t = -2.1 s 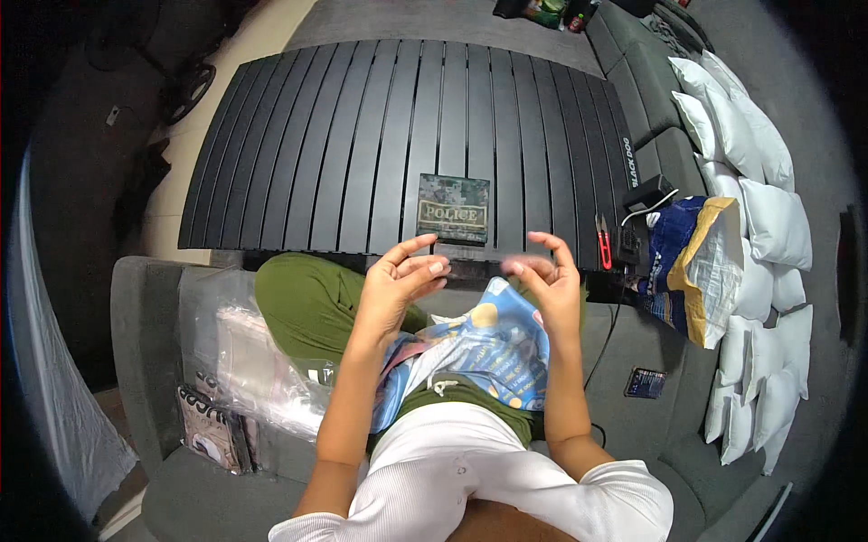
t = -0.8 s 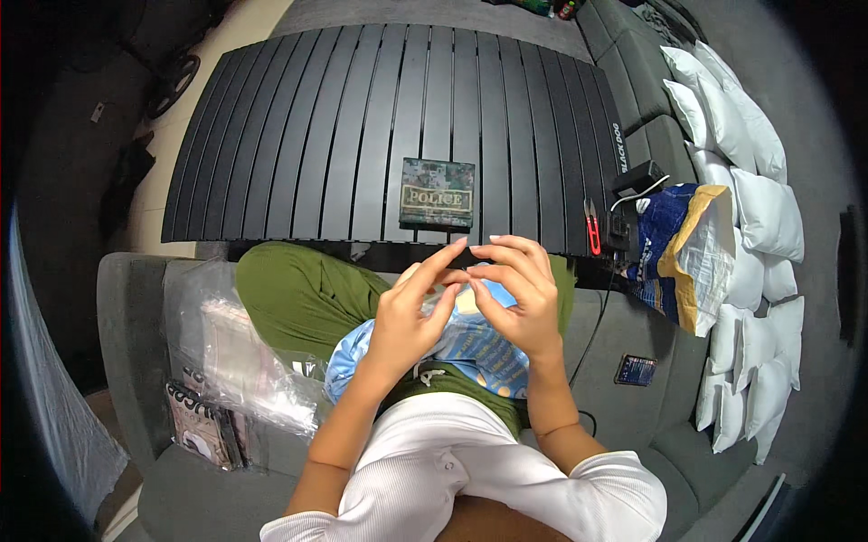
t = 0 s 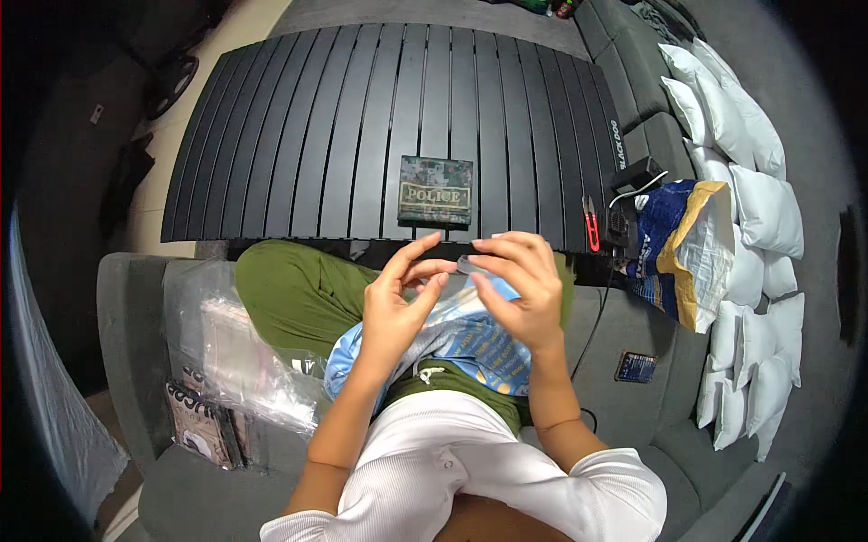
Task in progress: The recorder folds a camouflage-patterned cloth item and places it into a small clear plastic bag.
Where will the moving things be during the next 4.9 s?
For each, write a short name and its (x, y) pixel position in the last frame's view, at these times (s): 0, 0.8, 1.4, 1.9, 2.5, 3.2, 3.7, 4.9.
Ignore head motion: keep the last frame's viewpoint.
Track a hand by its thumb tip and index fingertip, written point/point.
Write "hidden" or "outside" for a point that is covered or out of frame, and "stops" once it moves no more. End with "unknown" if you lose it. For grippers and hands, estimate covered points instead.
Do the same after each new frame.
small clear plastic bag: (458, 287) (465, 264) (630, 298) (629, 252) (608, 265) (586, 237) (564, 235) (361, 194)
left hand: (444, 280)/(434, 239) (415, 262)/(406, 232) (391, 233)/(383, 211) (538, 289)/(543, 275) (553, 275)/(561, 277) (551, 263)/(547, 252) (536, 228)/(507, 205) (358, 175)/(352, 165)
right hand: (486, 273)/(484, 262) (523, 228)/(517, 226) (574, 180)/(567, 179) (553, 156)/(550, 158) (510, 153)/(512, 149) (483, 156)/(485, 150) (449, 201)/(446, 188) (579, 181)/(574, 178)

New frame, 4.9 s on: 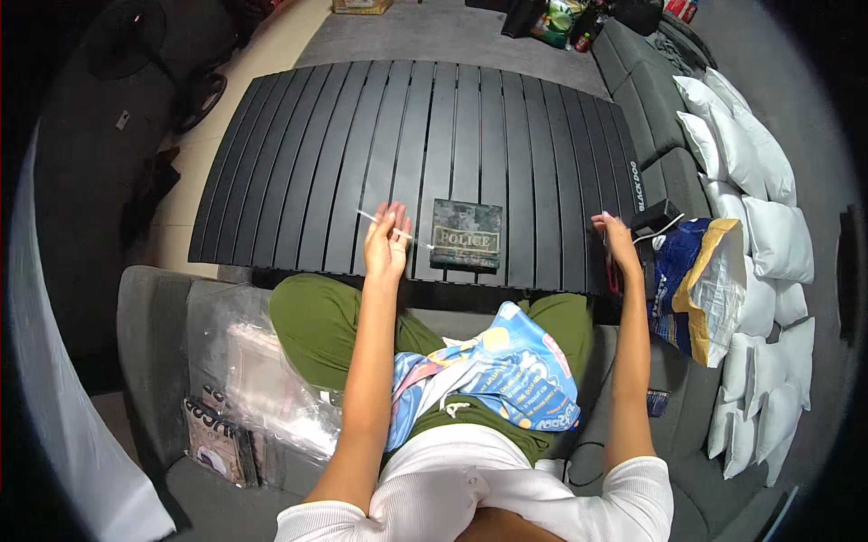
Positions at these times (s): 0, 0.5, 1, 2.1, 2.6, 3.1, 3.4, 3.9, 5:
small clear plastic bag: (393, 233) (388, 216) (379, 208) (378, 207) (380, 206) (402, 195) (423, 202) (422, 240) (452, 231)
left hand: (392, 215)/(385, 203) (385, 232)/(379, 225) (389, 241)/(381, 220) (399, 232)/(394, 226) (392, 227)/(389, 224) (411, 224)/(406, 213) (416, 224)/(412, 213) (420, 231)/(423, 220) (445, 235)/(441, 217)
right hand: (599, 224)/(595, 220) (588, 199)/(589, 203) (609, 207)/(600, 200) (563, 198)/(565, 207) (473, 203)/(471, 200) (424, 206)/(421, 209) (436, 213)/(425, 218) (441, 230)/(450, 213) (645, 233)/(643, 219)

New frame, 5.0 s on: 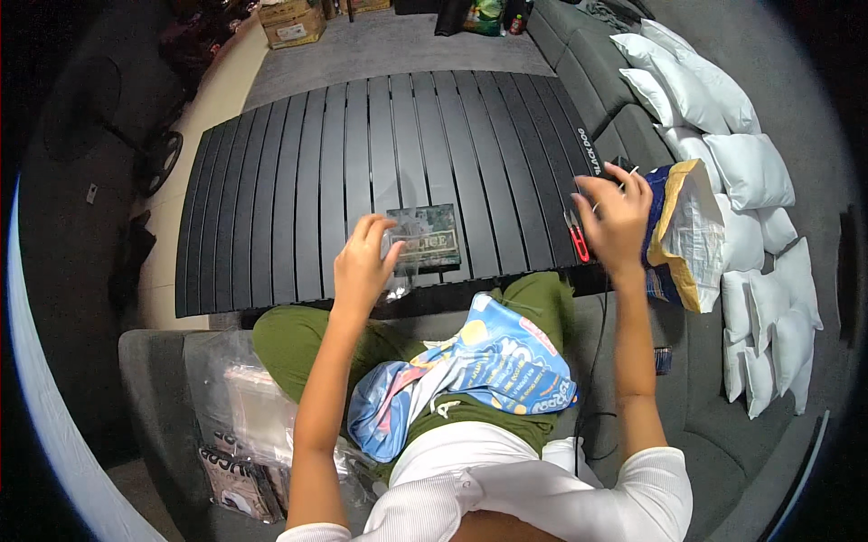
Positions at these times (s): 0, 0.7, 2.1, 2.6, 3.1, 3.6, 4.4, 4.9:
folded camouflage POLICE cloth: (425, 238) (425, 238) (425, 238) (415, 240) (460, 242) (483, 309) (471, 275) (465, 292)
small clear plastic bag: (403, 237) (430, 246) (386, 251) (355, 222) (345, 195) (421, 226) (433, 221) (427, 229)
left hand: (397, 243)/(389, 226) (432, 274)/(440, 251) (342, 251)/(359, 228) (321, 229)/(325, 207) (341, 220)/(322, 193) (438, 241)/(446, 218) (445, 263)/(470, 234) (441, 265)/(468, 236)
right hand: (594, 195)/(588, 181) (445, 298)/(438, 271) (475, 241)/(478, 229) (430, 234)/(441, 228) (487, 243)/(479, 243) (505, 305)/(495, 293) (479, 261)/(476, 257) (466, 275)/(458, 271)

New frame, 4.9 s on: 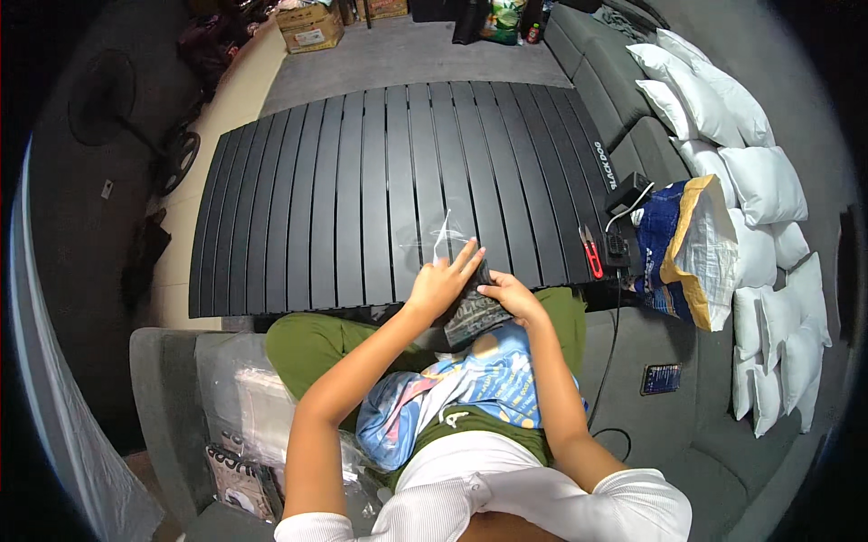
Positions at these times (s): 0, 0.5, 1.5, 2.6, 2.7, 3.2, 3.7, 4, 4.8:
folded camouflage POLICE cloth: (476, 306) (494, 286) (542, 351) (563, 362) (564, 361) (556, 339) (563, 325) (531, 340) (518, 307)
small clear plastic bag: (441, 241) (455, 223) (527, 273) (482, 257) (484, 257) (484, 257) (499, 267) (438, 245) (460, 256)
left hand: (454, 278)/(481, 249) (460, 291)/(492, 267) (501, 297)/(495, 252) (456, 263)/(457, 245) (453, 264)/(453, 248) (451, 271)/(450, 250) (456, 270)/(469, 250) (412, 256)/(424, 229) (467, 288)/(466, 259)
right hand: (478, 288)/(471, 283) (509, 260)/(497, 259) (561, 327)/(548, 321) (576, 374)/(574, 343) (579, 377)/(575, 342) (583, 351)/(574, 320) (579, 339)/(578, 303) (555, 347)/(542, 312) (529, 294)/(530, 283)

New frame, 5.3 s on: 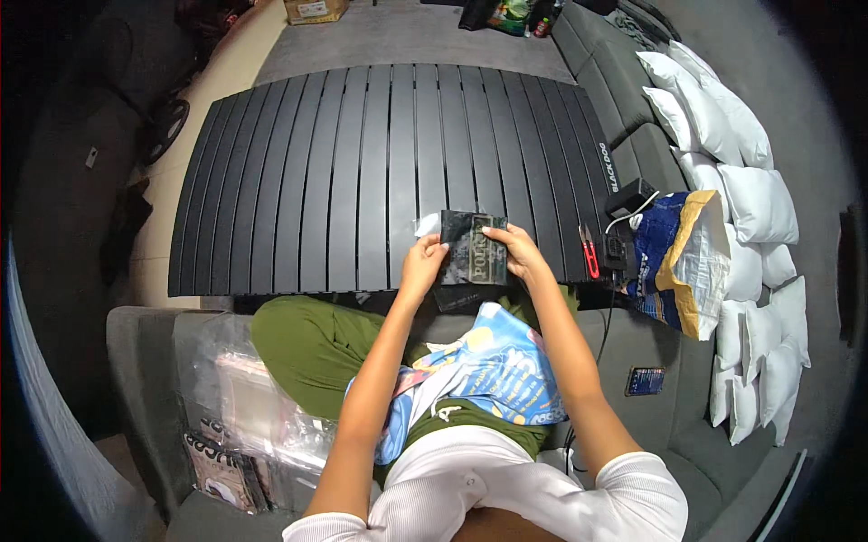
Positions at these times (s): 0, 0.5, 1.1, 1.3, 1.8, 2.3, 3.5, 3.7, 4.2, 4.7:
folded camouflage POLICE cloth: (473, 248) (467, 244) (525, 248) (534, 282) (508, 315) (489, 305) (498, 293) (486, 287) (487, 296) (484, 295)
small clear plastic bag: (431, 230) (426, 231) (441, 238) (440, 238) (427, 242) (428, 241) (432, 244) (426, 242) (425, 247) (430, 241)
left hand: (444, 242)/(442, 238) (443, 246)/(442, 235) (449, 277)/(449, 257) (449, 276)/(450, 255) (438, 281)/(443, 260) (443, 279)/(440, 267) (443, 272)/(442, 266) (440, 273)/(443, 263) (442, 283)/(447, 266) (441, 290)/(456, 264)
right hand: (486, 230)/(483, 228) (483, 230)/(477, 229) (539, 258)/(526, 244) (553, 289)/(534, 270) (527, 313)/(509, 305) (509, 303)/(492, 299) (515, 292)/(492, 283) (507, 290)/(484, 281) (505, 293)/(487, 286) (497, 285)/(494, 277)

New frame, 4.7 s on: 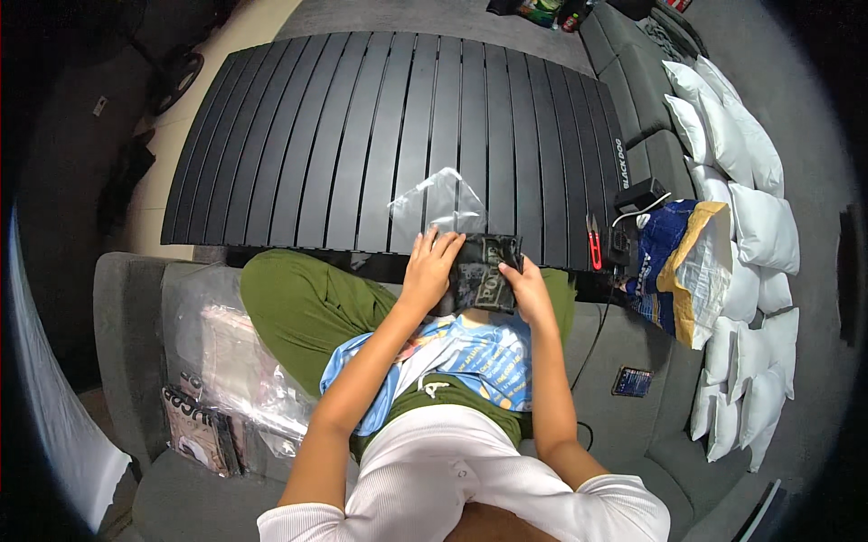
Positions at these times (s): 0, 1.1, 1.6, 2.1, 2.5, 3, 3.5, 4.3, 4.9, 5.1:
folded camouflage POLICE cloth: (486, 272) (489, 255) (486, 252) (486, 254) (474, 251) (471, 257) (470, 260) (460, 261) (448, 265) (447, 265)
small clear plastic bag: (438, 210) (440, 215) (439, 214) (450, 218) (445, 218) (438, 223) (437, 226) (428, 234) stops
left hand: (443, 261)/(462, 236) (442, 272)/(465, 236) (444, 269)/(468, 231) (445, 274)/(471, 239) (417, 257)/(410, 246) (423, 251)/(427, 251) (435, 259)/(426, 246) (420, 254)/(430, 246) (417, 259)/(411, 235) (421, 263)/(414, 237)
right hand: (501, 264)/(498, 255) (507, 249)/(488, 239) (505, 251)/(484, 238) (473, 271)/(477, 252) (481, 264)/(474, 254) (475, 282)/(476, 260) (473, 284)/(473, 263) (457, 285)/(457, 261) (471, 258)/(459, 254) (468, 266)/(459, 259)

